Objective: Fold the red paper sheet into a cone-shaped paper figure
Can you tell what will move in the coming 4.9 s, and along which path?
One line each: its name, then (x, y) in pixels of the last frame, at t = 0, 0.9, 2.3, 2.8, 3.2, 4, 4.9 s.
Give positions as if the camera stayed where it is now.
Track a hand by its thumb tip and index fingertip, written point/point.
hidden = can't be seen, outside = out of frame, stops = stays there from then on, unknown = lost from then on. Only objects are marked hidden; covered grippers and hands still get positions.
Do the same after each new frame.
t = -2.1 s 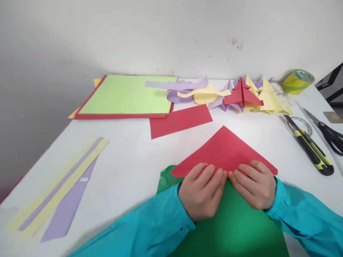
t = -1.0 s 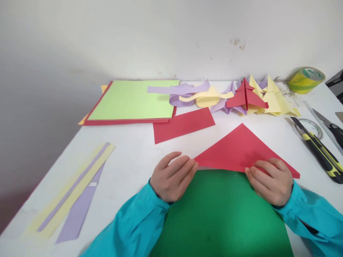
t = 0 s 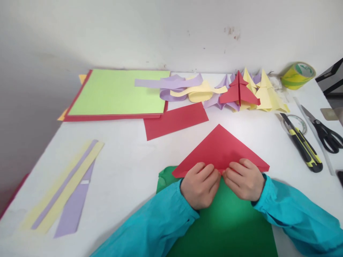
red triangular folded paper: (220, 152) (221, 156) (229, 156) (220, 158) (220, 159) (216, 158) (213, 153)
left hand: (220, 179)/(221, 177) (213, 180)/(214, 181) (190, 175)/(173, 186) (215, 182)/(217, 179) (217, 180)/(216, 179) (211, 177)/(212, 176) (208, 171)/(210, 169)
right hand: (225, 178)/(225, 179) (224, 179)/(229, 183) (230, 177)/(236, 181) (224, 185)/(227, 186) (221, 182)/(222, 182) (233, 171)/(236, 177) (244, 170)/(248, 164)

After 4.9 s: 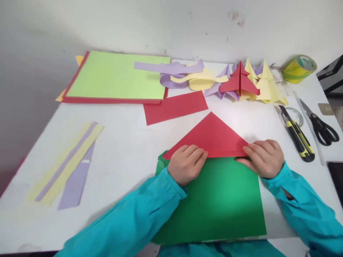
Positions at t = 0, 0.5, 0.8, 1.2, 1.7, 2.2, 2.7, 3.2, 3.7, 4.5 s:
red triangular folded paper: (211, 140) (217, 143) (223, 141) (226, 139) (216, 144) stops
left hand: (206, 155)/(208, 155) (207, 156)/(206, 158) (193, 150)/(193, 153) (173, 145)/(166, 146) (209, 165)/(213, 162) (201, 158)/(203, 158) (195, 154)/(197, 157) (188, 153)/(189, 155) (227, 193)/(223, 164) (228, 190)/(220, 160)
right hand: (240, 156)/(244, 151) (230, 159)/(229, 162) (235, 157)/(236, 163) (237, 156)/(237, 160) (230, 161)/(228, 162) (231, 158)/(233, 158) (232, 154)/(235, 157) (231, 152)/(236, 154) (232, 153)/(236, 154) (220, 174)/(221, 158)

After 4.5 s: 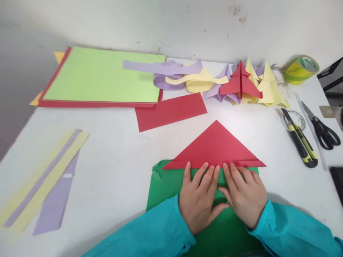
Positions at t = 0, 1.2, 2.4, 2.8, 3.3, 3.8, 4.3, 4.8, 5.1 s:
red triangular folded paper: (216, 148) (215, 150) (216, 151) (217, 151) (219, 151) (223, 149) stops
left hand: (231, 203)/(221, 169) (215, 174)/(218, 167) (226, 190)/(219, 168) (221, 190)/(206, 165) (196, 174)/(187, 164) (195, 180)/(198, 171) (183, 184)/(186, 175) (197, 190)/(191, 179) (201, 175)/(204, 166)
right hand: (221, 185)/(223, 166) (229, 168)/(228, 162) (220, 179)/(220, 163) (221, 176)/(222, 162) (224, 174)/(224, 162) (228, 171)/(230, 161) stops

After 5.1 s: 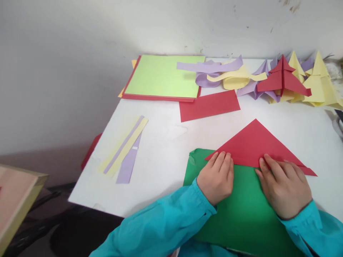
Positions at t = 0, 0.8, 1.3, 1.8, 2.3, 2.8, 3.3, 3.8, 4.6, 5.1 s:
left hand: (231, 168)/(234, 159) (231, 169)/(233, 157) (228, 173)/(230, 160) (230, 176)/(223, 160) (234, 179)/(216, 161) (240, 189)/(230, 164) (239, 190)/(229, 163) (225, 159)/(224, 158) (239, 175)/(234, 160) (237, 164)/(254, 157)
right hand: (257, 169)/(260, 160) (238, 162)/(232, 153) (239, 164)/(232, 153) (238, 166)/(233, 153) (238, 166)/(232, 154) (238, 166)/(232, 154) (237, 166)/(232, 154) (236, 163)/(231, 153) (256, 171)/(255, 160) (268, 182)/(268, 171)

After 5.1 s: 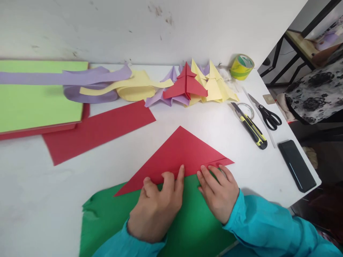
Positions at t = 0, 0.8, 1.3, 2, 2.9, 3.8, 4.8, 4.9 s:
red triangular folded paper: (181, 157) (179, 157) (171, 154) (170, 154) stops
left hand: (166, 183)/(182, 166) (166, 183)/(176, 167) (176, 181)/(183, 166) (171, 180)/(180, 168) (171, 175)/(179, 163) stops
right hand: (199, 184)/(198, 173) (192, 171)/(185, 166) (186, 168)/(183, 164) (208, 169)/(207, 165) (217, 157)/(215, 154) (229, 150)/(229, 153) (226, 152)/(225, 153) (224, 153)/(220, 151)

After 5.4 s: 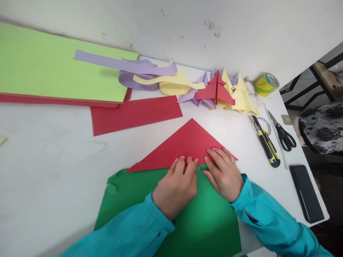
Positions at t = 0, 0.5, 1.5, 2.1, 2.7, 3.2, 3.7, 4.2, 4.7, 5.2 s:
left hand: (192, 171)/(197, 160) (190, 170)/(197, 160) (195, 172)/(198, 161) (220, 185)/(214, 165) (197, 180)/(201, 166) (161, 183)/(167, 167) (143, 186)/(144, 174) (162, 175)/(167, 163) (163, 177)/(166, 168) (144, 167)/(146, 171)
right hand: (205, 169)/(205, 159) (222, 166)/(219, 162) (215, 167)/(211, 162) (217, 169)/(211, 163) (216, 168)/(211, 163) (217, 168)/(212, 163) (217, 168)/(212, 164) (216, 168)/(213, 163) (177, 171)/(172, 166) (182, 168)/(175, 168)

